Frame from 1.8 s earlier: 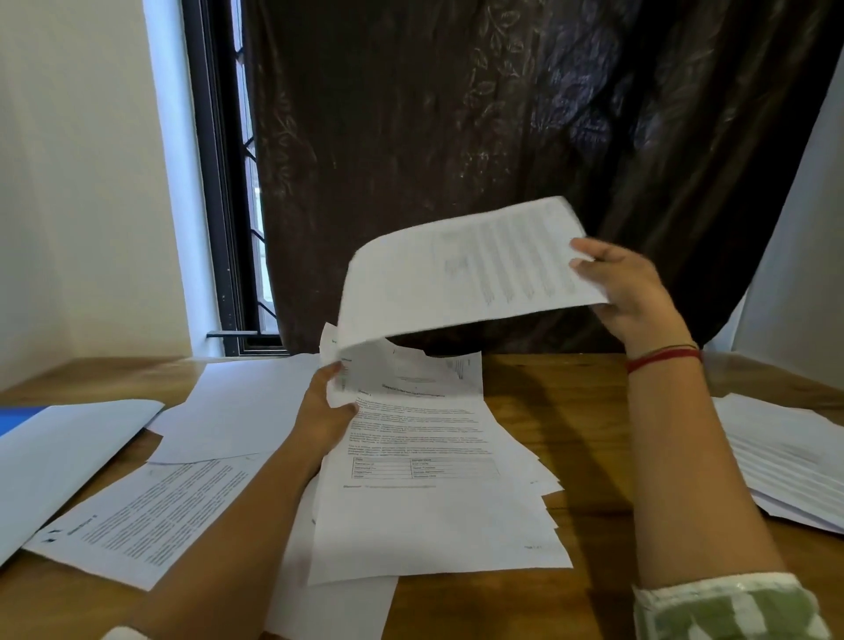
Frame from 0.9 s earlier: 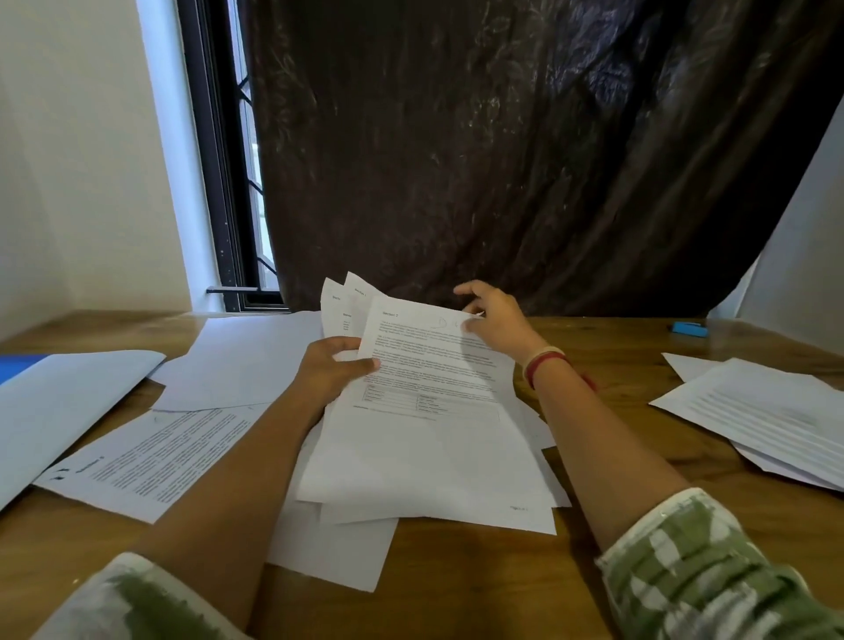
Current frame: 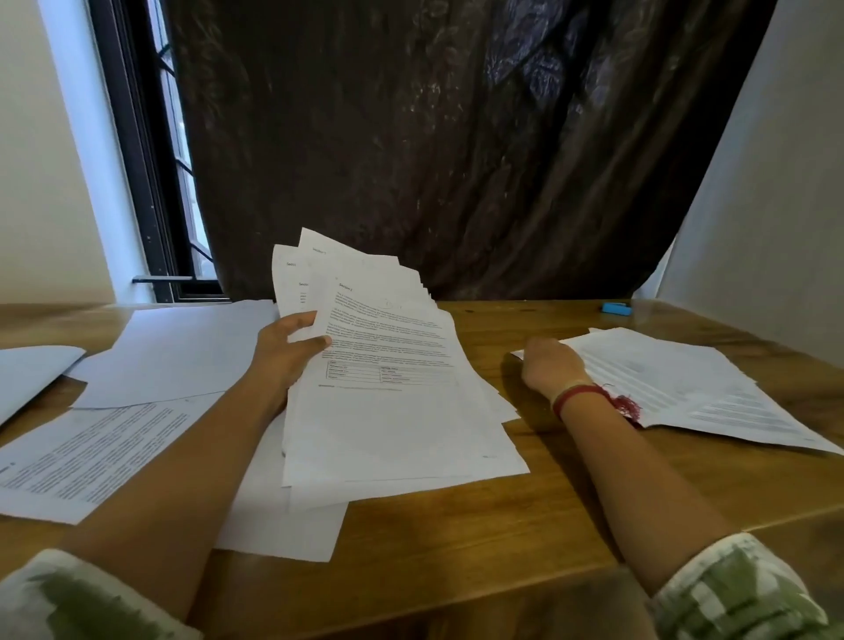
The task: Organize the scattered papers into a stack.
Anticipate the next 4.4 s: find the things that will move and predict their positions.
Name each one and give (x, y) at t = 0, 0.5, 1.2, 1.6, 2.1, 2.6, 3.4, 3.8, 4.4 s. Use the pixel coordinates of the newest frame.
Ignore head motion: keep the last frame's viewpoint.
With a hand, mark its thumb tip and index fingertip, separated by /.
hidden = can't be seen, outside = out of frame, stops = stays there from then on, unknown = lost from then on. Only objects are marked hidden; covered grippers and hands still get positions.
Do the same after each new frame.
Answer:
stack of printed papers: (393, 383) (380, 378) (374, 388) (335, 384) (360, 381) (387, 372) (381, 368) (380, 368) (352, 340)
printed paper sheet: (626, 369) (587, 370) (533, 373) (462, 425) (377, 391) hidden hidden hidden hidden
printed paper sheet: (738, 406) (738, 406) (738, 406) (738, 406) (738, 406) (738, 406) (598, 382) (623, 379) (485, 437)
left hand: (333, 336)/(327, 317) (318, 337)/(311, 316) (317, 341)/(304, 314) (312, 344)/(301, 317) (322, 336)/(308, 316) (329, 354)/(311, 313) (321, 351)/(304, 309) (323, 348)/(305, 309) (315, 356)/(324, 329)
right hand: (526, 360)/(531, 355) (530, 384)/(561, 371) (453, 369)/(459, 372) (414, 355)/(418, 367) (363, 409)/(364, 373) (528, 376)/(569, 368) (496, 399)/(506, 371) (522, 354)/(537, 352) (449, 386)/(470, 397)

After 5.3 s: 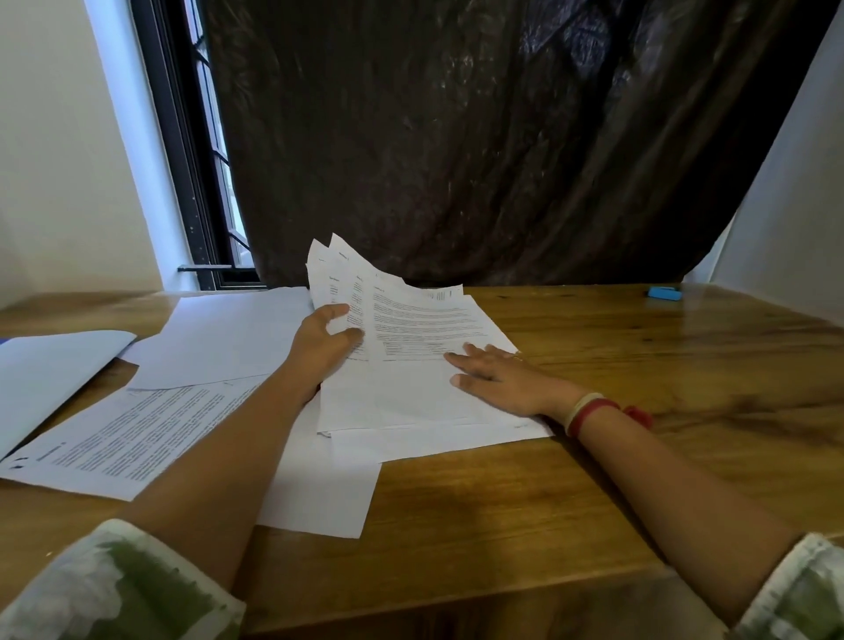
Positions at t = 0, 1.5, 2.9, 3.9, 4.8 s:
stack of printed papers: (409, 363) (469, 393) (474, 399) (533, 332) (540, 356)
white paper sheet: (224, 338) (230, 332) (461, 360) hidden hidden
printed paper sheet: hidden (377, 299) (377, 299) (377, 299) (374, 318)
left hand: (361, 328)/(347, 307) (329, 351)/(275, 348) (392, 321)/(372, 326) (341, 345)/(333, 315) (354, 331)/(342, 329)
right hand: (452, 376)/(443, 351) (513, 360)/(497, 336) (509, 356)/(503, 339) (572, 338)/(576, 329) (581, 347)/(586, 341)

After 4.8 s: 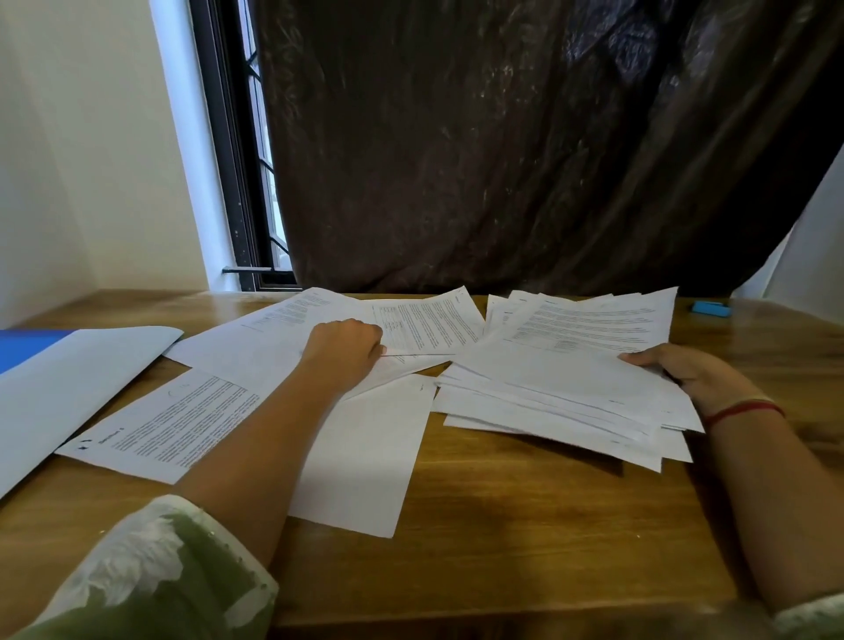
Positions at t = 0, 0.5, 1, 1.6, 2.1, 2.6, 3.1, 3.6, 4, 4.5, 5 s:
stack of printed papers: (574, 369) (542, 381) (548, 399) (560, 385) (560, 387) (557, 398) (561, 406) (554, 400) (551, 396) (558, 403) (590, 396)
printed paper sheet: (409, 325) (438, 307) (506, 366) (535, 363) hidden hidden hidden hidden hidden hidden hidden
printed paper sheet: hidden hidden (378, 333) (394, 330) (383, 333) (487, 345) (504, 371) (542, 370) (533, 383) hidden hidden
printed sheet with title: hidden hidden hidden hidden hidden (332, 344) (332, 344) (332, 344) (329, 336) (450, 381) (506, 420)
left hand: (385, 336)/(374, 333) (432, 328)/(427, 338) (553, 373)/(554, 373) (406, 368)/(390, 335) (372, 334)/(357, 316) (512, 348)/(510, 349) (464, 386)/(491, 372) (529, 380)/(526, 362) (384, 354)/(355, 352) (466, 298)/(461, 331) (500, 424)/(499, 383)
right hand: (618, 362)/(624, 356) (578, 362)/(578, 351) (567, 333)/(561, 344) (594, 363)/(609, 355) (598, 367)/(607, 361) (565, 367)/(572, 357) (564, 373)/(567, 359) (568, 362)/(568, 350) (590, 374)/(586, 356) (568, 374)/(570, 356) (568, 363)/(567, 361)

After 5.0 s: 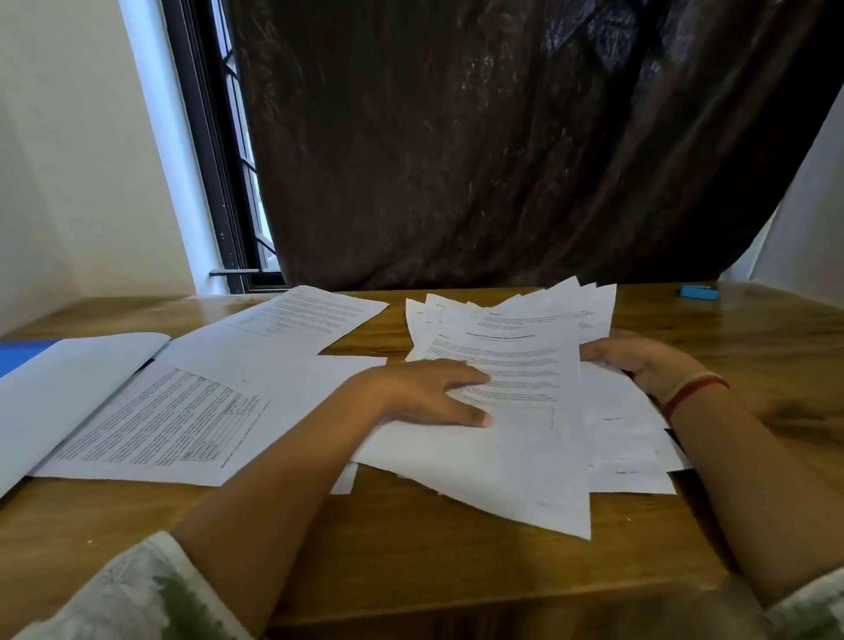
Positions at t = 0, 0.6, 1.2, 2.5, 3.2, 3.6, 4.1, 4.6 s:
stack of printed papers: (580, 383) (527, 392) (522, 392) (528, 392) (544, 383) (561, 371) (556, 376) (539, 385)
printed sheet with title: (494, 409) (505, 390) (501, 389) hidden hidden hidden hidden hidden
printed paper sheet: (270, 334) (285, 327) (333, 334) (514, 389) hidden hidden hidden hidden
printed sheet with torn corner: (211, 422) (211, 422) (211, 422) (203, 415) (288, 378) (274, 352) (282, 348) (335, 304)
left hand: (491, 414)/(490, 374) (332, 343)/(298, 327) (353, 313)/(344, 318) (376, 359)/(322, 357) (371, 409)/(348, 350) (378, 357)/(356, 333) (378, 405)/(366, 349) (370, 294)/(353, 285)
right hand: (558, 351)/(557, 349) (550, 364)/(553, 347) (555, 360)/(554, 347) (549, 363)/(553, 344) (561, 354)/(572, 337) (589, 346)/(600, 340) (583, 349)/(595, 342) (558, 357)/(567, 349)

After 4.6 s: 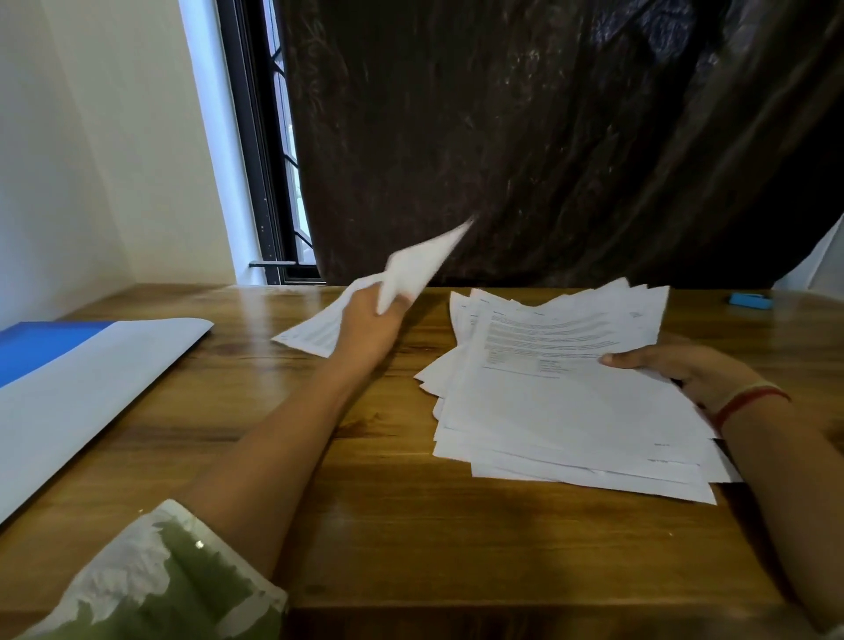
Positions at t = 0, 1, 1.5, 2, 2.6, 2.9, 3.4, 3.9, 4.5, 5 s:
stack of printed papers: (574, 389) (560, 388) (506, 373) (490, 387) (483, 366) (479, 353) (489, 359) (461, 121) (461, 226) (464, 286)
printed sheet with torn corner: (376, 297) (536, 384) hidden hidden hidden hidden hidden hidden hidden hidden
left hand: (406, 289)/(389, 279) (478, 295)/(517, 329) (431, 331)/(437, 311) (409, 306)/(410, 305) (419, 300)/(419, 290) (410, 295)/(413, 279) (428, 322)/(431, 317) (378, 191)/(362, 152) (387, 222)/(344, 172) unknown
right hand: (595, 361)/(605, 353) (583, 362)/(587, 343) (564, 348)/(553, 323) (542, 359)/(531, 338) (555, 311)/(532, 307) (536, 342)/(528, 330) (538, 330)/(540, 305) (542, 189)/(571, 129) (510, 223)/(545, 192) unknown

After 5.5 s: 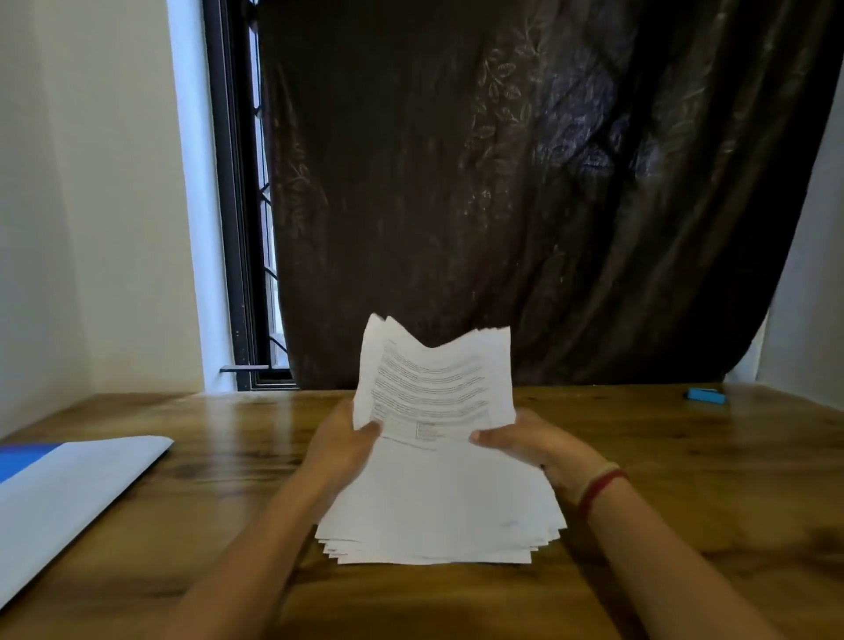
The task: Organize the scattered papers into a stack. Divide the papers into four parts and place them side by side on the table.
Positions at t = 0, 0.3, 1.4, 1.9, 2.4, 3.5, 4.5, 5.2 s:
stack of printed papers: (438, 449) (446, 431) hidden (407, 544) (408, 538) (423, 457) (483, 458) (562, 419)
right hand: (465, 433)/(461, 419) (482, 438)/(476, 421) unknown

